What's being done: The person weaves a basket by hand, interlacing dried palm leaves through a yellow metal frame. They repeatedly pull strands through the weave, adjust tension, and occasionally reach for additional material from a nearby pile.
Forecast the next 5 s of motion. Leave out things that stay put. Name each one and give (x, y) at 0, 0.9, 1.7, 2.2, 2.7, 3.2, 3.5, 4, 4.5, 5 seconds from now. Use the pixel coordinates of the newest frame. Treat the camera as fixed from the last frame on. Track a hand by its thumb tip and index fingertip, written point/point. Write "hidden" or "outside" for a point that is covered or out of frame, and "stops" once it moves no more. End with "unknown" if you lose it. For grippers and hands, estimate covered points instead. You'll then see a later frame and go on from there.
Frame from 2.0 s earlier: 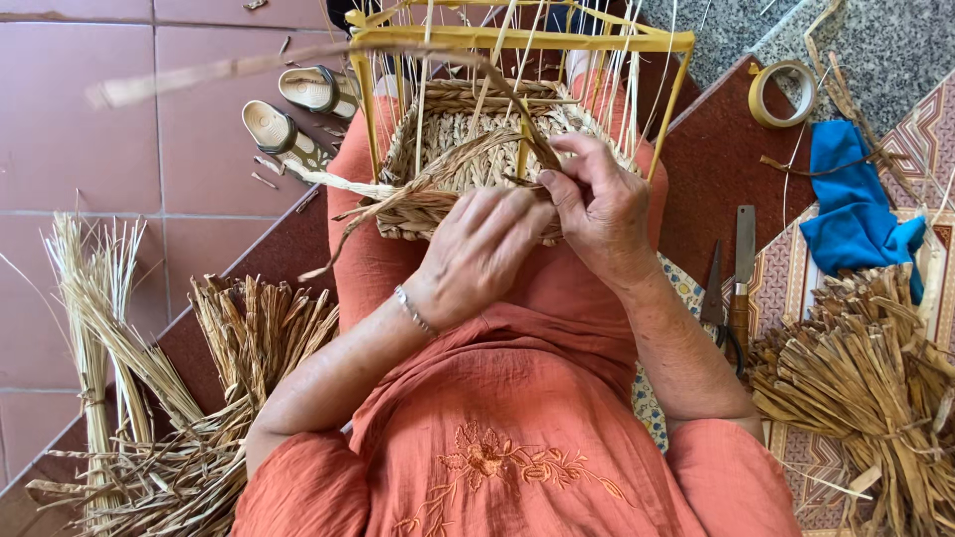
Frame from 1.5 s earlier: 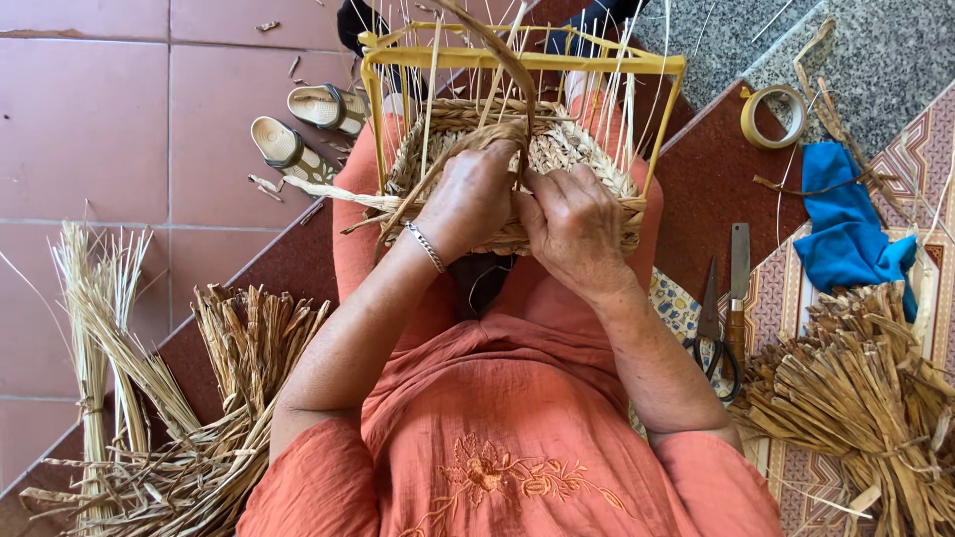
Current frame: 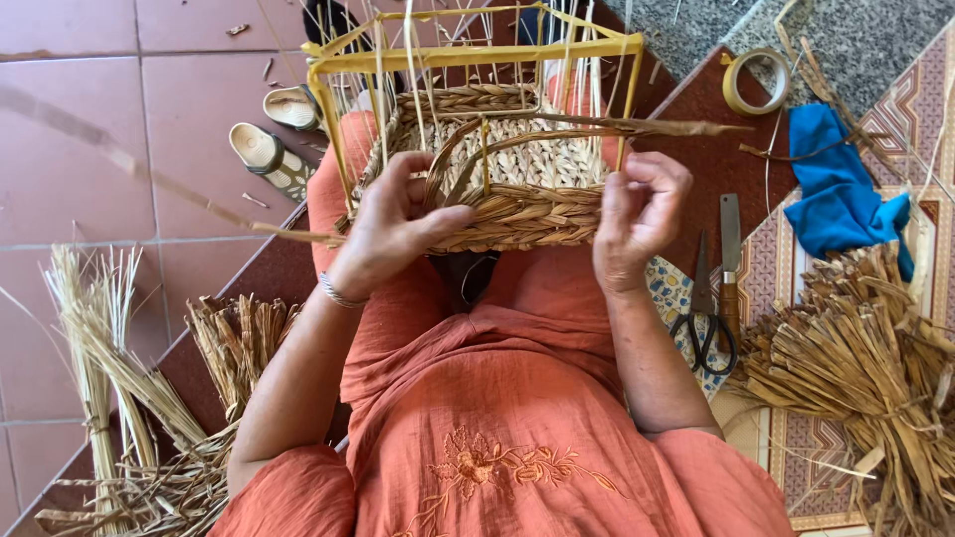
woven basket with yellow metal frame: (485, 146) (475, 141) (489, 134) (485, 131) (487, 131) (486, 129) (490, 132) (484, 138) (449, 139) (435, 132)
left hand: (451, 204)/(441, 185) (337, 222)/(342, 230) (371, 277)/(359, 266) (447, 199)/(447, 186) (467, 150)/(449, 154) (387, 183)/(410, 199) (427, 244)/(434, 214) (358, 219)/(345, 190) (253, 291)/(246, 289) (236, 297)/(237, 290)
right hand: (616, 174)/(628, 172) (498, 250)/(508, 187) (491, 215)/(473, 178) (490, 187)/(486, 175) (491, 189)/(486, 176) (479, 181)/(474, 173) (467, 187)/(457, 179) (469, 155)/(481, 120) (479, 150)/(487, 130) (476, 147)/(482, 129)

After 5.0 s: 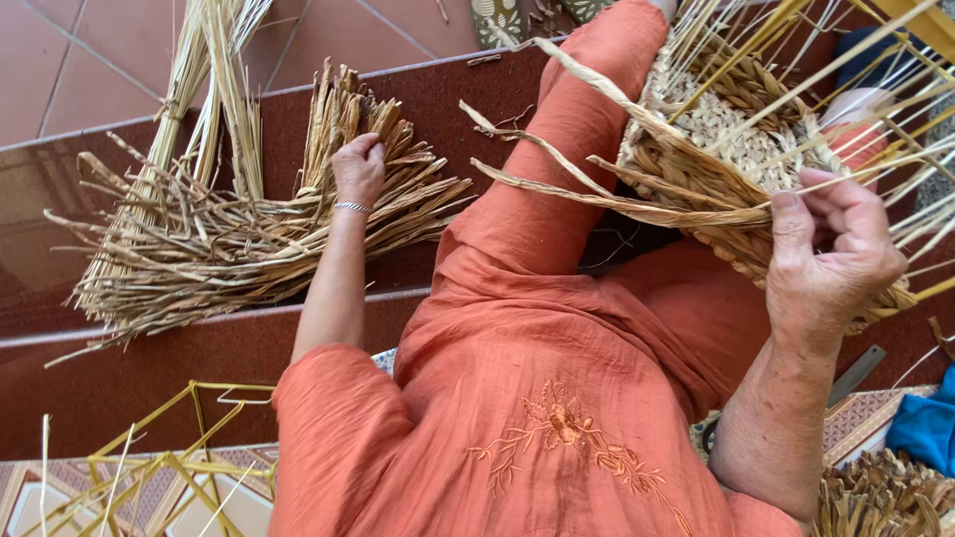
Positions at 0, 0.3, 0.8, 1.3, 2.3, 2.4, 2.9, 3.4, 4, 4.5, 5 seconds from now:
woven basket with yellow metal frame: (754, 142) (786, 170) (837, 199) (835, 202) (842, 194) (839, 192) (835, 198) (843, 199) (846, 188) (855, 189) (854, 194)
dried palm leaf strand: hidden (525, 131) (758, 285) (665, 231) (544, 180) (551, 136) (685, 179) (634, 133) (630, 12) (680, 57) (663, 104)
left hand: (389, 123)/(394, 116) (502, 127)/(515, 121) (743, 234)/(746, 217) (643, 231)/(669, 208) (767, 142)/(756, 146) (690, 116)/(703, 154) (677, 199)/(718, 148) (620, 215)/(625, 207) (702, 160)/(734, 129) (679, 62)/(696, 79) (664, 144)/(692, 88)
right hand: (782, 192)/(807, 181) (778, 218)/(791, 217) (749, 259)/(770, 268) (766, 208)/(780, 189) (753, 223)/(771, 205) (745, 216)/(768, 197) (718, 207)/(726, 208) (738, 188)/(741, 161) (739, 197)/(748, 184) (740, 187)/(753, 170) (713, 181)/(728, 179)

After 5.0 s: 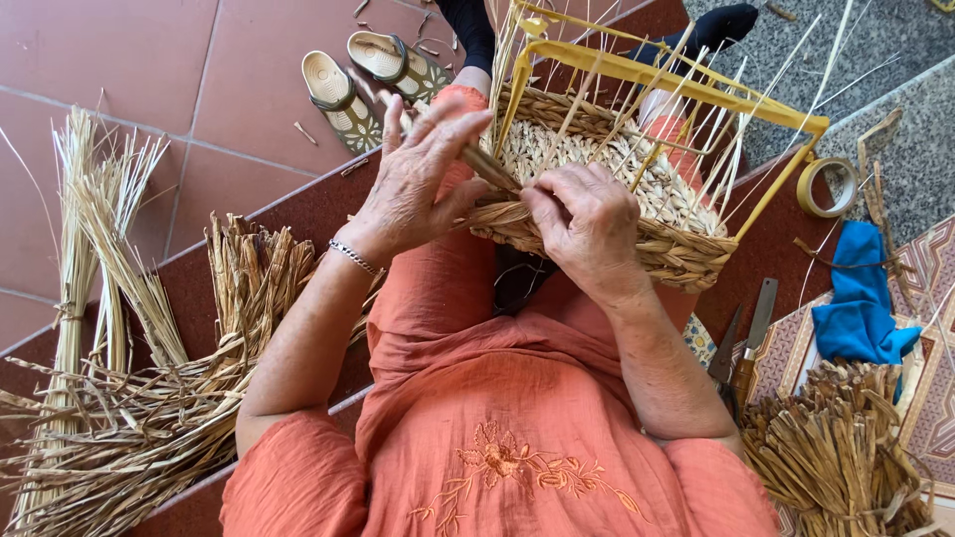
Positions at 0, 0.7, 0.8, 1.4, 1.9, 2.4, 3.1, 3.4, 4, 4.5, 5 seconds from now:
woven basket with yellow metal frame: (624, 167) (616, 164) (616, 161) (627, 163) (615, 150) (603, 130) (605, 140) (600, 154) (610, 159) (614, 147) (529, 61)
left hand: (478, 180)/(476, 135) (476, 225)/(464, 197) (467, 215)/(462, 197) (497, 147)/(503, 127) (501, 119)/(522, 78) (455, 120)/(464, 82) (325, 102)/(354, 111) (328, 137)/(364, 130) (424, 198)/(419, 181) (405, 123)/(401, 92) (291, 28)/(254, 12)
right hand: (530, 193)/(538, 188) (522, 174)/(510, 159) (516, 192)/(508, 165) (519, 161)/(549, 133) (508, 143)/(506, 126) (501, 139)/(509, 116) (485, 137)/(500, 121) (526, 169)/(527, 150) (506, 176)/(510, 161) (494, 145)/(505, 142) (714, 50)/(752, 40)

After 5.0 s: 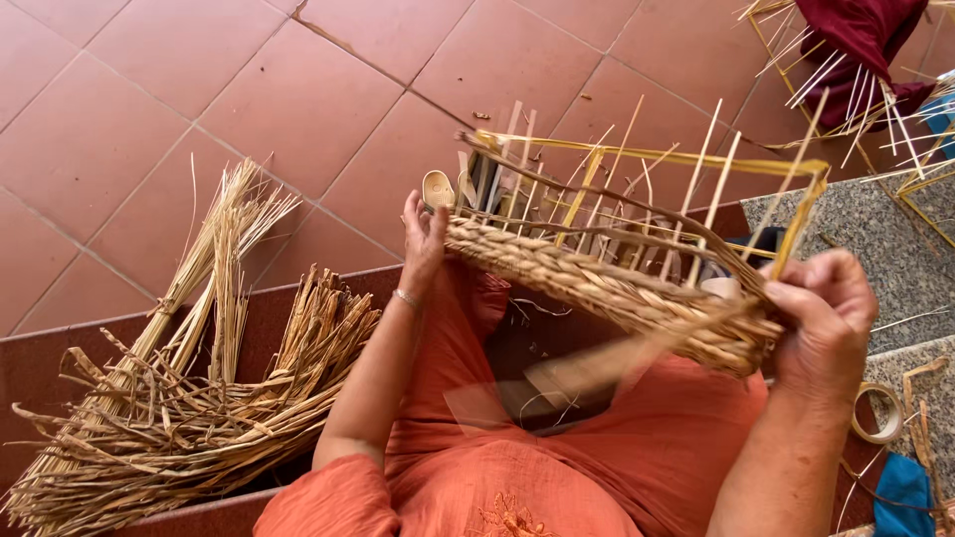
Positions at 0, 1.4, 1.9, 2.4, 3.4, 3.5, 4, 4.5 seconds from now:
woven basket with yellow metal frame: (619, 254) (599, 317) stops
left hand: (452, 184)/(427, 165) (602, 364)/(617, 360) (665, 398)/(692, 370) (708, 360)/(705, 360) (605, 414)/(606, 397) (613, 410)/(624, 387) (657, 435)/(670, 432) (662, 380)/(675, 350)
right hand: (772, 288)/(805, 292) (727, 391)/(733, 379) (726, 391)/(723, 385) (724, 397)/(721, 390) (708, 382)/(714, 383) (710, 384)/(727, 373) (698, 383)/(697, 378) (702, 395)/(700, 383)

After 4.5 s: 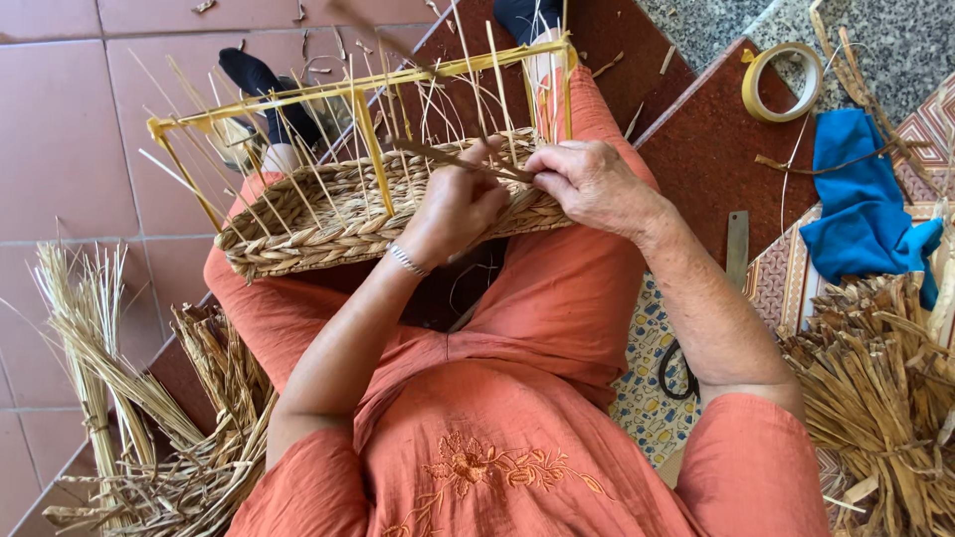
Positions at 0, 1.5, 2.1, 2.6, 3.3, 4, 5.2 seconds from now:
woven basket with yellow metal frame: (385, 179) (413, 138) (392, 127) (389, 147) (376, 182) (381, 183) (384, 168)
dried palm leaf strand: hidden hidden hidden (188, 312) (310, 302) (313, 277) (315, 267)
left hand: (498, 191)/(495, 146) (154, 281)/(147, 279) (160, 303)/(165, 301) (159, 300)/(155, 297) (446, 208)/(442, 198) (511, 197)/(506, 188) (500, 145)/(486, 140)
right hand: (535, 183)/(527, 170) (527, 122)/(532, 112) (512, 124)/(516, 108) (515, 141)/(518, 130) (524, 182)/(531, 178) (524, 176)/(532, 167) (509, 165)/(506, 152)

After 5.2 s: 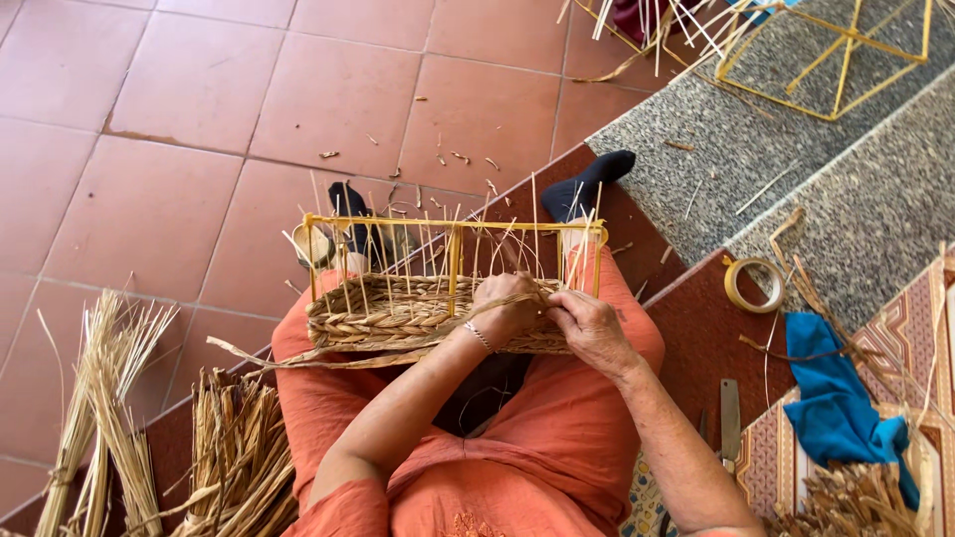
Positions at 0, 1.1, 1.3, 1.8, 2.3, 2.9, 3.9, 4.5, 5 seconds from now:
dried palm leaf strand: (373, 359) (353, 392) (353, 387) (380, 364) (406, 317) (388, 335) (414, 287) (363, 341) (376, 356)
left hand: (544, 297)/(533, 291) (475, 345)/(477, 340) (474, 351)/(475, 334) (486, 335)/(481, 327) (499, 340)/(510, 319) (488, 348)/(495, 334) (487, 308)/(503, 315) (449, 334)/(454, 325) (485, 359)/(478, 336)
right hand: (551, 312)/(551, 302) (538, 311)/(546, 317) (537, 313)/(546, 299) (533, 342)/(527, 321) (535, 322)/(533, 312) (526, 340)/(522, 320) (530, 320)/(529, 311) (516, 316)/(524, 320) (517, 312)/(502, 302)

